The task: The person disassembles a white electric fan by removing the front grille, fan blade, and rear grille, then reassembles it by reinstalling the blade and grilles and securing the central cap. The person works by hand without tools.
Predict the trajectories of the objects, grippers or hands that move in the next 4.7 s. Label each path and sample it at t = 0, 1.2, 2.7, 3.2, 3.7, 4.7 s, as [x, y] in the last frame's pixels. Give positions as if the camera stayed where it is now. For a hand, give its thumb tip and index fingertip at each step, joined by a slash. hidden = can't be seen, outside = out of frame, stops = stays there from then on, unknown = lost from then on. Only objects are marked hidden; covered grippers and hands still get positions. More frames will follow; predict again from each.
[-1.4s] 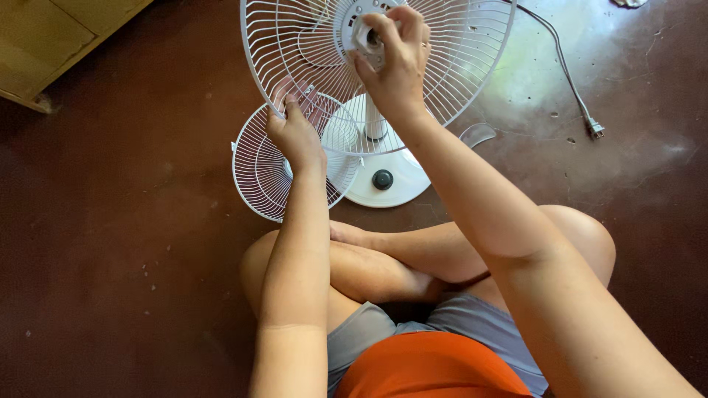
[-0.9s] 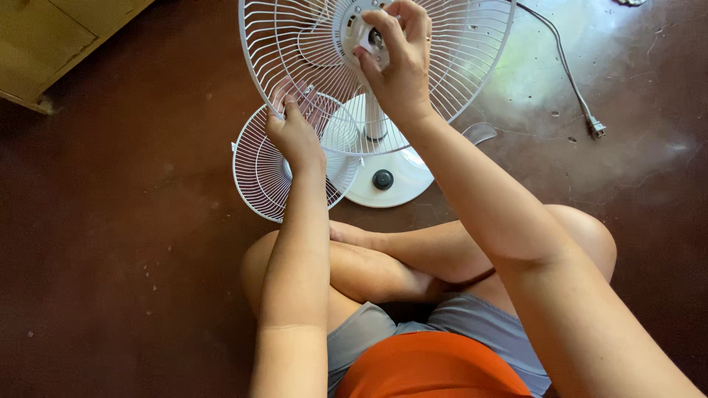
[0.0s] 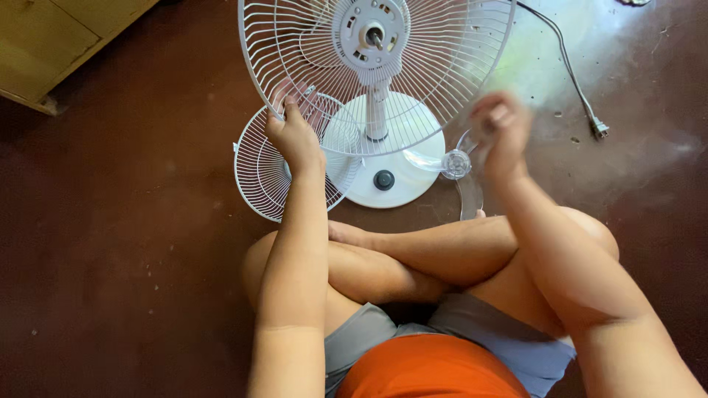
white rear fan grille with open slotted hub: [374, 36] [375, 37] [494, 69] [546, 87] [529, 119] [522, 129]
white plastic ring lock nut: [487, 125] [407, 179] stops
left hand: [288, 97]/[290, 79] [290, 95]/[291, 78] [375, 130]/[367, 99] [384, 197]/[379, 190] [390, 217]/[383, 210] [384, 215]/[378, 210]
right hand: [493, 112]/[481, 103] [415, 173]/[415, 164] [640, 86]/[619, 85] [621, 141]/[615, 133] [585, 163]/[573, 161] [567, 171]/[563, 182]

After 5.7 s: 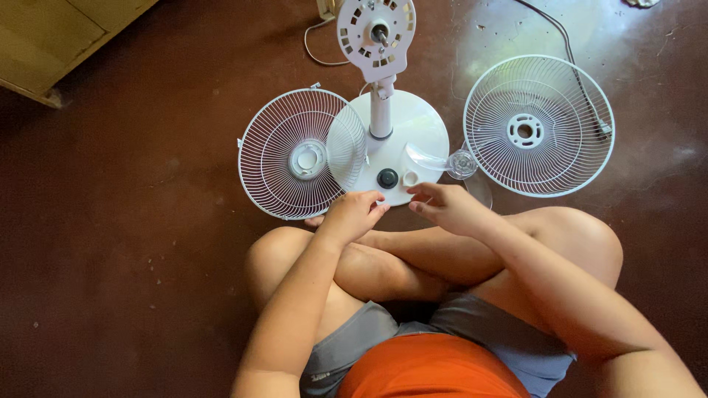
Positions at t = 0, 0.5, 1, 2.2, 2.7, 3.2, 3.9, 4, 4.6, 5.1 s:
white rear fan grille with open slotted hub: [530, 128] [530, 128] [530, 128] [532, 128] [561, 84] [535, 18] [389, 31] [386, 35] [381, 39] [378, 34]
left hand: [387, 207]/[382, 199] [387, 204]/[381, 197] [388, 206]/[382, 200] [387, 207]/[383, 201] [386, 198]/[382, 190] [340, 102]/[358, 95] [265, 64]/[268, 38] [264, 71]/[267, 45] [271, 68]/[276, 48] [270, 58]/[275, 37]
right hand: [410, 206]/[407, 191] [431, 194]/[427, 183] [594, 141]/[591, 143] [569, 183]/[560, 185] [609, 157]/[602, 150] [649, 70]/[636, 64] [545, 46]/[525, 36] [535, 53]/[517, 46] [506, 61]/[492, 56] [497, 56]/[485, 50]

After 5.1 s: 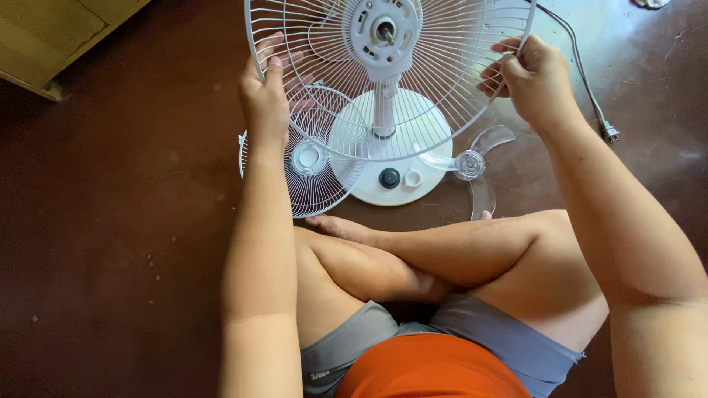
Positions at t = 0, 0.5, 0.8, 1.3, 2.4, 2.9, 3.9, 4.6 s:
white plastic ring lock nut: [413, 178] [413, 178] [413, 178] [413, 178] [416, 181] [413, 60] [384, 31] [385, 29]
right hand: [507, 57]/[495, 50] [507, 50]/[495, 46] [499, 58]/[490, 50] [506, 64]/[516, 80] [413, 190]/[416, 180] [410, 84]/[417, 44] [388, 50]/[392, 18] [388, 48]/[391, 16]

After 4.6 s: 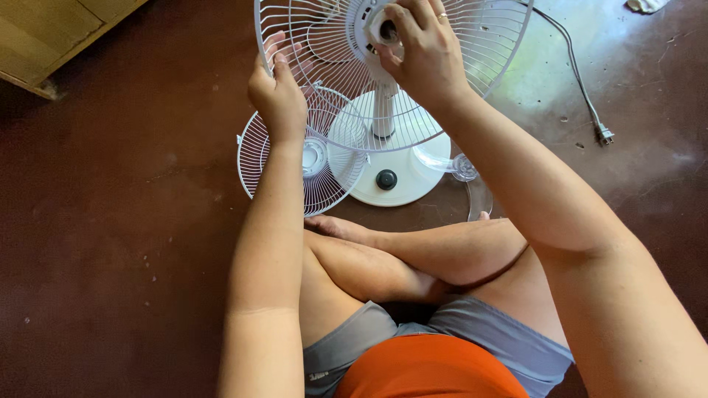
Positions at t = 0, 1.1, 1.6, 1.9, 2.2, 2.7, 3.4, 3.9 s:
right hand: [386, 48]/[390, 17] [375, 48]/outside [369, 43]/[400, 7] [368, 38]/[401, 11] [397, 53]/[372, 23] [367, 35]/outside [393, 52]/[378, 24] [363, 44]/[404, 30]

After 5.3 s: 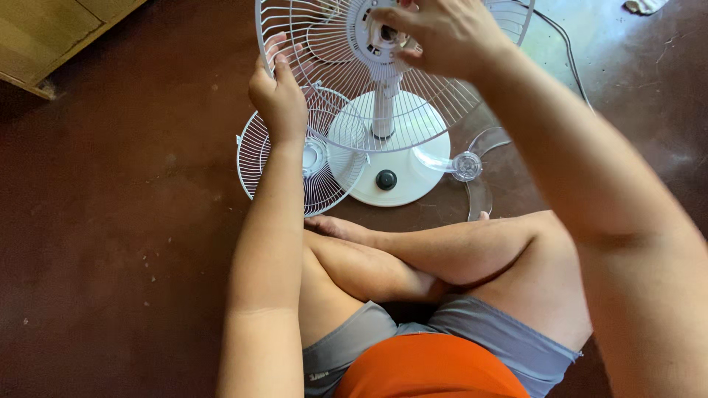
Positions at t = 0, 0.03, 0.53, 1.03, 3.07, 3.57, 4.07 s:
right hand: [397, 53]/[389, 7] [401, 54]/[387, 11] [364, 42]/[402, 31] [396, 53]/[377, 5] unknown

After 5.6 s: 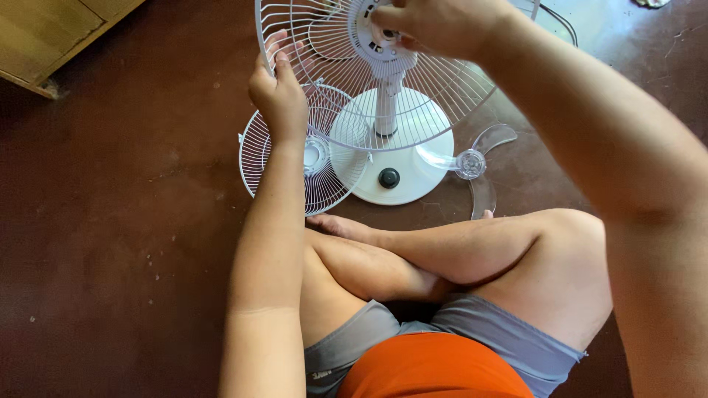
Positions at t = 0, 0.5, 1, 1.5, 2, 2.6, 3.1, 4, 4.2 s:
right hand: [397, 46]/[383, 15] [365, 35]/[399, 9] [395, 48]/[371, 20] [369, 35]/[401, 2] [399, 56]/[374, 14] [375, 37]/[403, 6] [399, 61]/[380, 10] [366, 41]/[400, 3] [395, 58]/[384, 3]

